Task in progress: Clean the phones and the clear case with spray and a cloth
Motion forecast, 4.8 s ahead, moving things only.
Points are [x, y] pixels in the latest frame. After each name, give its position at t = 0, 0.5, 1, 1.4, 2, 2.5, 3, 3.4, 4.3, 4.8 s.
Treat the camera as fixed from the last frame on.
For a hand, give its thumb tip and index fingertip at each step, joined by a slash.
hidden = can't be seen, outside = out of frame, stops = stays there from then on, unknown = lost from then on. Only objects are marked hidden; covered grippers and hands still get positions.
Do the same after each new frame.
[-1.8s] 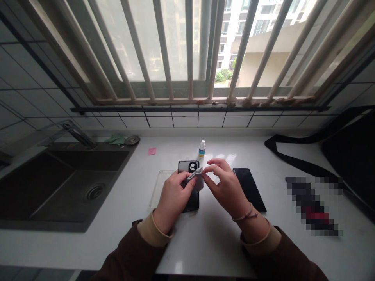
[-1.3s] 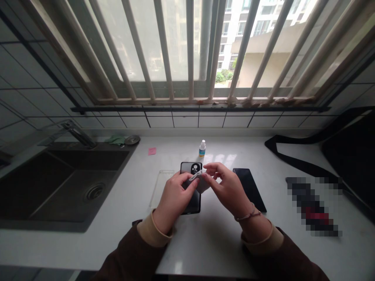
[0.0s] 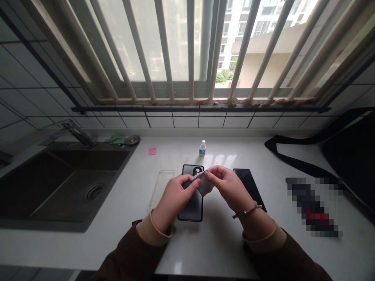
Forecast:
black-rimmed translucent phone case: [193, 193] [192, 193] [201, 196] [201, 194] [197, 197] [192, 189] [187, 186] [195, 197] [190, 192] [188, 189]
gray cleaning cloth: [203, 182] [203, 182] [207, 168] [198, 173] [197, 173] [188, 187] [203, 178] [196, 174] [213, 164] [182, 195]
left hand: [200, 180]/[197, 187] [199, 179]/[196, 184] [201, 181]/[200, 175] [192, 171]/[203, 171] [191, 173]/[210, 196] [184, 167]/[203, 176] [178, 166]/[199, 173] [189, 172]/[207, 176] [185, 169]/[203, 177] [184, 170]/[200, 174]
right hand: [204, 172]/[205, 175] [203, 178]/[200, 180] [209, 171]/[206, 171] [202, 179]/[193, 174] [202, 182]/[194, 177] [193, 194]/[187, 194] [210, 171]/[202, 176] [202, 180]/[194, 175] [217, 166]/[210, 163] [190, 203]/[180, 201]

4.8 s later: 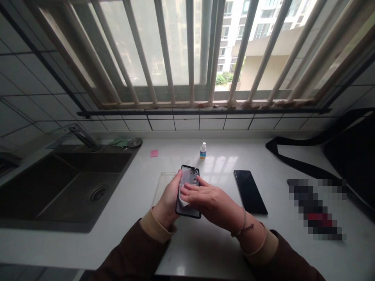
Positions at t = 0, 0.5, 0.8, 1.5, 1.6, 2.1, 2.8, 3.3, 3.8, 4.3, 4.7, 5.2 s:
black-rimmed translucent phone case: [189, 190] [181, 186] [183, 186] [185, 185] [187, 188] [193, 197] [195, 202] [185, 189] [184, 186] [187, 191] [180, 184] [181, 184]
gray cleaning cloth: [183, 196] [185, 201] [185, 195] [181, 196] [186, 190] [196, 178] [197, 174] [189, 186] [188, 191] [190, 180] [190, 197] [186, 202]
left hand: [185, 171]/[200, 176] [175, 168]/[192, 173] [179, 169]/[195, 172] [178, 169]/[195, 174] [181, 170]/[198, 174] [190, 174]/[204, 182] [191, 175]/[204, 180] [178, 169]/[195, 175] [174, 166]/[189, 174] [181, 167]/[197, 175] [168, 166]/[186, 173] [170, 167]/[184, 174]
right hand: [191, 203]/[181, 202] [192, 208]/[184, 207] [193, 198]/[184, 200] [191, 200]/[181, 200] [194, 195]/[184, 194] [204, 183]/[194, 179] [203, 180]/[195, 177] [195, 193]/[186, 194] [197, 190]/[191, 194] [196, 187]/[188, 185] [192, 198]/[191, 202] [187, 204]/[183, 208]

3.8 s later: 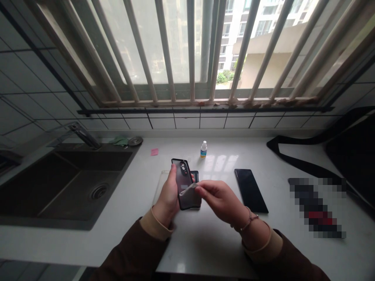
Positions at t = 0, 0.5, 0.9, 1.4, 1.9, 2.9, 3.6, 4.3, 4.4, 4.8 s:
black-rimmed translucent phone case: [185, 184] [188, 189] [181, 183] [182, 183] [186, 182] [198, 210] [194, 203] [186, 189] [180, 186] [173, 175]
gray cleaning cloth: [189, 189] [191, 178] [191, 196] [186, 200] [191, 198] [221, 163] [205, 166] [192, 181] [189, 186] [192, 182]
left hand: [175, 164]/[190, 173] [182, 166]/[198, 174] [169, 165]/[186, 172] [171, 165]/[185, 172] [177, 166]/[193, 176] [199, 177]/[213, 187] [199, 177]/[203, 185] [181, 169]/[187, 169] [175, 168]/[181, 168] [159, 164]/[170, 161]
right hand: [198, 188]/[192, 192] [197, 186]/[189, 183] [193, 196]/[191, 201] [188, 203]/[184, 207] [190, 188]/[190, 197] [226, 157]/[222, 159] [214, 166]/[207, 167] [201, 186]/[190, 183] [200, 190]/[188, 188] [200, 186]/[190, 183]

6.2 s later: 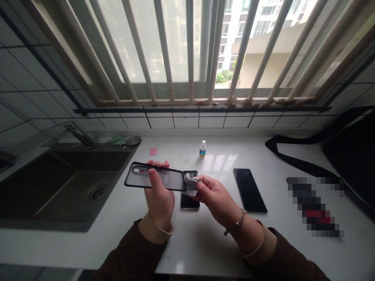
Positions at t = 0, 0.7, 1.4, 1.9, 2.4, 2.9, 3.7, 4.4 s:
black-rimmed translucent phone case: [157, 177] [186, 191] [191, 206] [192, 204] [179, 176] [175, 171] [161, 174] [191, 195]
gray cleaning cloth: [192, 184] [212, 168] [202, 172] [200, 170] [182, 190] [198, 175] [192, 183] [216, 167]
left hand: [149, 171]/[154, 164] [175, 163]/[199, 172] [198, 176]/[208, 193] [195, 173]/[201, 185] [173, 164]/[183, 167] [162, 160]/[174, 157] [146, 166]/[160, 162] [185, 167]/[205, 178]
right hand: [195, 181]/[190, 183] [215, 164]/[211, 165] [207, 178]/[200, 169] [207, 179]/[198, 172] [196, 197]/[184, 201] [202, 175]/[195, 174] [195, 182]/[189, 181] [221, 160]/[218, 161]

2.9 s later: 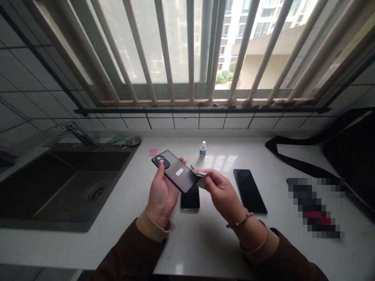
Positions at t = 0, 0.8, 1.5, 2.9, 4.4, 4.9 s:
black-rimmed translucent phone case: [176, 171] [162, 174] [191, 196] [190, 192] [193, 204] [181, 184]
gray cleaning cloth: [199, 176] [193, 184] [217, 168] [191, 181] [193, 177] [177, 203]
left hand: [163, 160]/[175, 157] [147, 166]/[161, 162] [186, 168]/[206, 178] [185, 166]/[201, 169] [185, 171]/[210, 185] [170, 166]/[189, 169]
right hand: [203, 176]/[196, 174] [196, 182]/[190, 182] [221, 161]/[219, 161] [202, 187]/[186, 178] [202, 185]/[188, 175] [190, 210]/[174, 210]

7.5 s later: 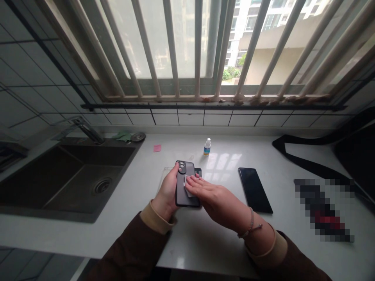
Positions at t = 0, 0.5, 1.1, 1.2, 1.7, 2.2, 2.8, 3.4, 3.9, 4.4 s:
black-rimmed translucent phone case: [186, 183] [183, 180] [189, 185] [184, 181] [173, 175] [177, 175] [192, 193] [180, 175] [177, 171] [186, 178]
gray cleaning cloth: [189, 187] [190, 201] [198, 176] [190, 184] [184, 196] [198, 200] [210, 168] [192, 191] [204, 206] [210, 187]
left hand: [181, 164]/[196, 167] [175, 162]/[193, 168] [183, 163]/[198, 167] [177, 163]/[193, 165] [159, 163]/[176, 161] [165, 157]/[183, 155] [191, 166]/[205, 170] [172, 161]/[185, 158] [167, 160]/[180, 157] [175, 159]/[190, 161]
right hand: [201, 195]/[183, 186] [203, 201]/[187, 195] [208, 183]/[194, 172] [202, 192]/[185, 186] [197, 204]/[179, 206] [208, 190]/[194, 190] [217, 173]/[207, 165] [207, 198]/[192, 201] [210, 199]/[196, 203] [211, 176]/[205, 180]

